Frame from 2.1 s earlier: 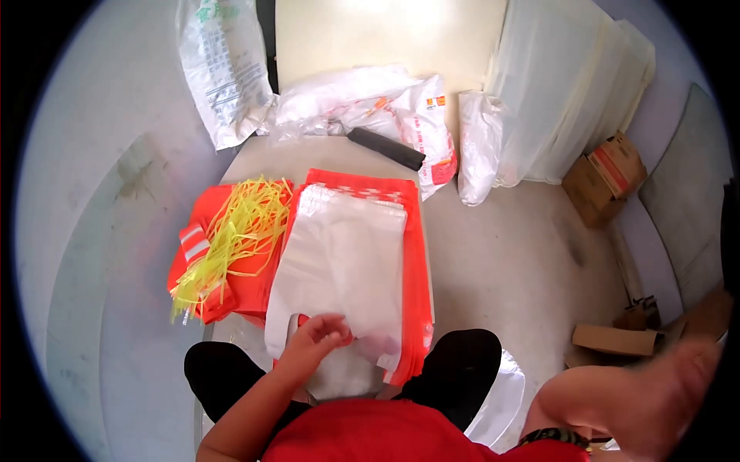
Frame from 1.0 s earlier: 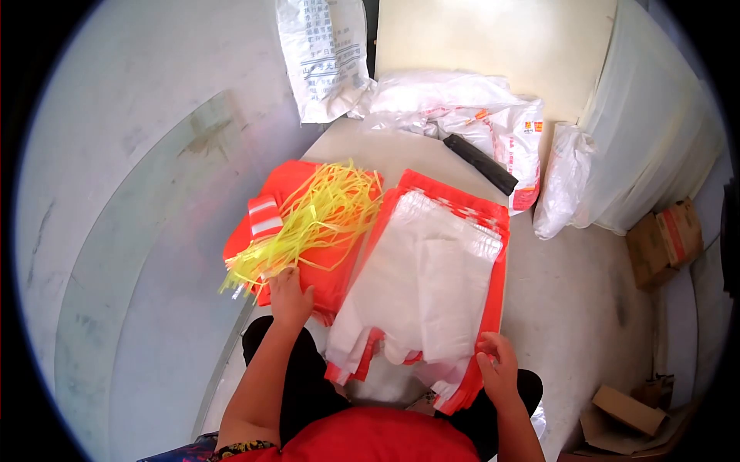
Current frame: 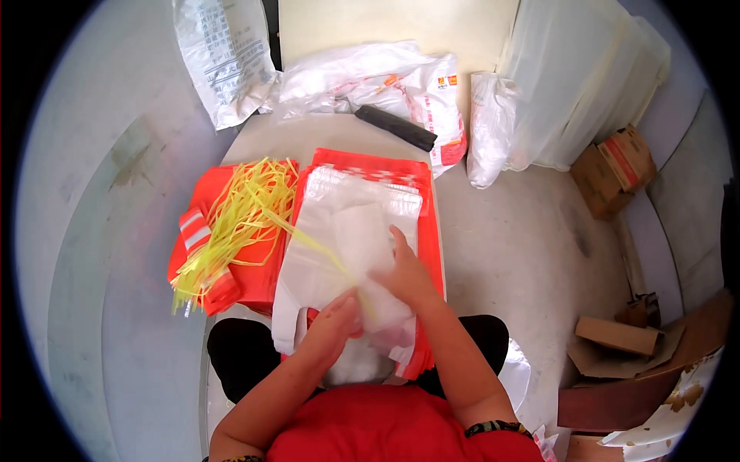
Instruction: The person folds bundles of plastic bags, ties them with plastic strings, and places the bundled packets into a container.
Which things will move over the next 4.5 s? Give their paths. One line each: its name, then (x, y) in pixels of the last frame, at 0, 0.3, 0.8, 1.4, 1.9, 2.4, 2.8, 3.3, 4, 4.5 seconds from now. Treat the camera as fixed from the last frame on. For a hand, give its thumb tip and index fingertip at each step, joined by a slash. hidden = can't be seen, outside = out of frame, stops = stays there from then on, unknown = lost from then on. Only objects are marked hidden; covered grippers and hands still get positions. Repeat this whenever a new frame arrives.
folded bundle of white plastic bags: (370, 263) (404, 286) (453, 281) (394, 283) (394, 282) (394, 283) (396, 285) stops
yellow plastic string: (321, 249) (331, 256) (354, 271) (340, 261) (405, 284) (406, 265) (363, 247) (366, 261) (378, 274) (375, 274)
left hand: (353, 296)/(362, 291) (369, 303)/(377, 296) (418, 298)/(443, 306) (382, 320)/(371, 282) (381, 320)/(377, 287) (384, 327)/(378, 293) (359, 289)/(356, 268) (376, 302)/(386, 273) (378, 282)/(379, 277) (374, 274)/(372, 271)
right hand: (371, 273)/(398, 227) (411, 282)/(433, 237) (459, 298)/(490, 259) (426, 289)/(425, 267) (452, 291)/(451, 291) (425, 267)/(411, 260) (403, 271)/(396, 259) (395, 279)/(391, 273) (398, 280)/(392, 273) (387, 279)/(390, 272)

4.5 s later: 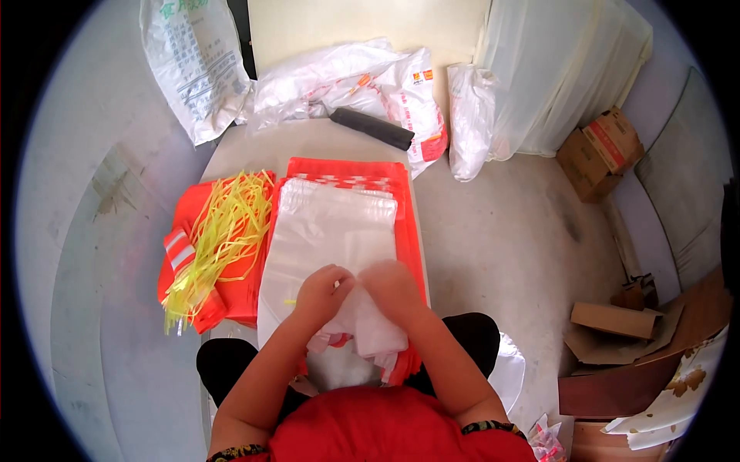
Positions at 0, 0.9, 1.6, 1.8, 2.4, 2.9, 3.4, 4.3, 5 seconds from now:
folded bundle of white plastic bags: (377, 293) (373, 292) (372, 294) (373, 293) (374, 295) (371, 295) (369, 295) (370, 295) (353, 322)
yellow plastic string: (351, 282) (348, 288) (372, 291) (372, 296) (360, 276) (361, 277) (358, 285) (361, 291) (350, 314)
left hand: (350, 282)/(348, 279) (340, 287)/(332, 290) (349, 290)/(357, 281) (350, 291)/(359, 275) (354, 284)/(352, 287) (354, 293)/(351, 292) (350, 288)/(349, 291) (341, 298)/(335, 281) (346, 334)/(345, 317)
right hand: (364, 286)/(366, 279) (352, 277)/(361, 287) (355, 287)/(359, 286) (358, 288)/(360, 283) (359, 291)/(366, 281) (365, 287)/(358, 274) (362, 287)/(360, 272) (390, 293)/(398, 273) (395, 326)/(394, 305)

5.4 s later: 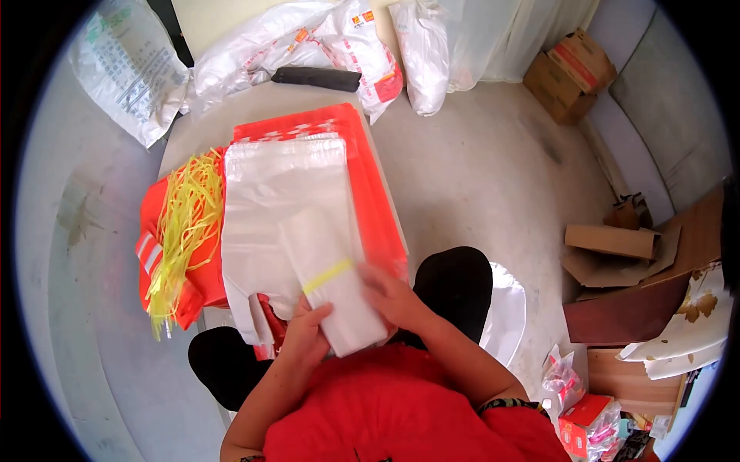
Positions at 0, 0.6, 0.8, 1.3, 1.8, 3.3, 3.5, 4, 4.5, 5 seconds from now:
folded bundle of white plastic bags: (331, 280) (371, 294) (370, 297) (363, 301) (376, 316) (521, 317) (509, 312) (484, 318) (484, 315) (458, 322)
yellow plastic string: (327, 276) (372, 293) (373, 296) (366, 303) (383, 319) (526, 308) (513, 303) (491, 314) (490, 310) (463, 322)
left hand: (329, 305)/(323, 279) (340, 303)/(345, 290) (339, 303)/(341, 290) (335, 302)/(340, 292) (338, 300)/(346, 291) (383, 293)/(396, 286) (381, 293)/(394, 285) (393, 293)/(408, 287) (395, 293)/(411, 288) (394, 294)/(413, 295)
right hand: (362, 291)/(359, 265) (381, 284)/(377, 284) (381, 288)/(379, 291) (375, 300)/(373, 288) (397, 342)/(389, 294) (511, 334)/(514, 332) (498, 328)/(500, 327) (456, 340)/(458, 340) (447, 337)/(444, 339) (438, 347)/(440, 343)

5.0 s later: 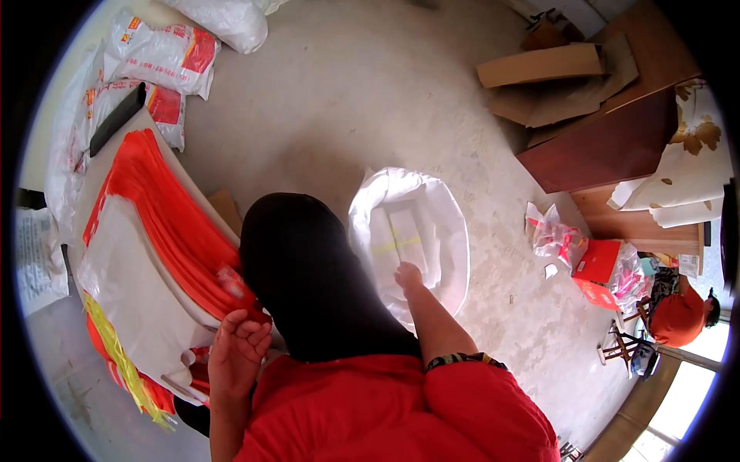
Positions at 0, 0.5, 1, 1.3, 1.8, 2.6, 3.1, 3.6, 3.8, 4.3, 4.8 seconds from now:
left hand: (220, 326)/(241, 311) (226, 324)/(248, 310) (227, 344)/(247, 328) (229, 363)/(249, 343) (300, 330)/(311, 311) (290, 340)/(304, 332) (290, 337)/(304, 333) (289, 357)/(306, 335) (242, 384)/(260, 365) (150, 364)/(137, 346) (152, 363)/(136, 346)
right hand: (392, 270)/(393, 265) (388, 278)/(388, 276) (363, 271)/(362, 262) (355, 293)/(353, 271) (379, 255)/(382, 246) (377, 230)/(374, 216) (377, 235)/(371, 221) (392, 226)/(391, 223) (386, 179)/(384, 178) (176, 339)/(145, 321) (171, 334)/(147, 314)

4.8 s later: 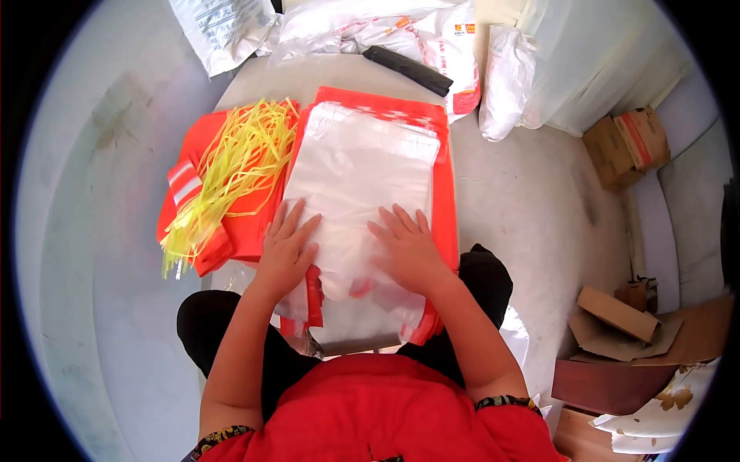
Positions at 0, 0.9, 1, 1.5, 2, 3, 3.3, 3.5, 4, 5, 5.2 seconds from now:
thin batch of flat white plastic bags: (362, 199) (356, 202) (356, 207) (353, 229) (363, 295) (355, 220) (357, 218) (358, 220) (361, 222) (360, 216) (361, 215)
left hand: (312, 246)/(318, 219) (325, 285)/(333, 270) (320, 282)/(326, 269) (273, 286)/(273, 278) (256, 303)/(258, 291) (322, 291)/(338, 288) (323, 291)/(337, 298) (321, 292)/(341, 294) (334, 295)/(366, 301) (379, 316)/(378, 317) (387, 318)/(389, 322)
right hand: (374, 259)/(372, 224) (376, 274)/(372, 260) (415, 255)/(416, 234) (428, 249)/(414, 232) (482, 249)/(482, 251) (353, 176)/(352, 146) (343, 217)/(342, 186) (348, 226)/(346, 195) (437, 188)/(457, 166) (426, 182)/(436, 149) (426, 181)/(430, 149)

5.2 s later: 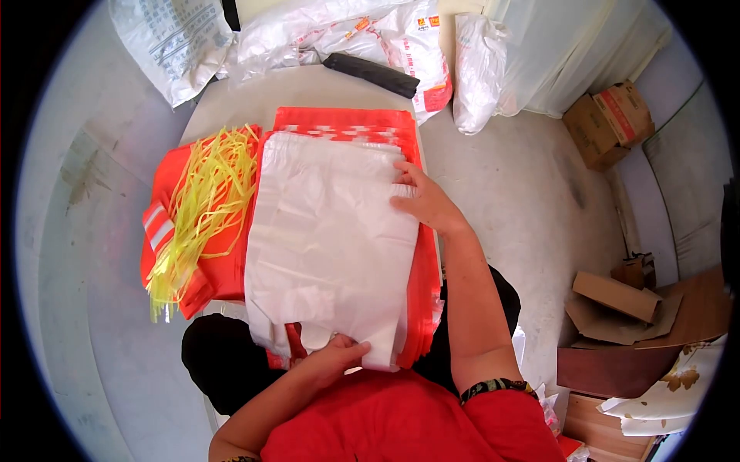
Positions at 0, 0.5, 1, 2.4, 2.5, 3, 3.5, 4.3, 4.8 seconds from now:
thin batch of flat white plastic bags: (332, 243) (334, 239) (329, 256) (325, 254) (326, 255) (326, 258) (333, 259) (333, 259) (341, 258)
left hand: (369, 345)/(373, 346) (379, 339)/(382, 343) (371, 351)/(380, 344) (324, 339)/(328, 334) (323, 341)/(330, 336) (330, 343)/(329, 325) (316, 331)/(326, 315) (315, 321)/(324, 309) (322, 313)/(331, 303)
right hand: (392, 203)/(395, 165) (398, 180)/(404, 148) (338, 269)/(325, 235) (330, 311)/(315, 306) (337, 310)/(320, 305) (349, 311)/(333, 307) (386, 304)/(376, 290) (410, 311)/(410, 287) (404, 322)/(421, 284)

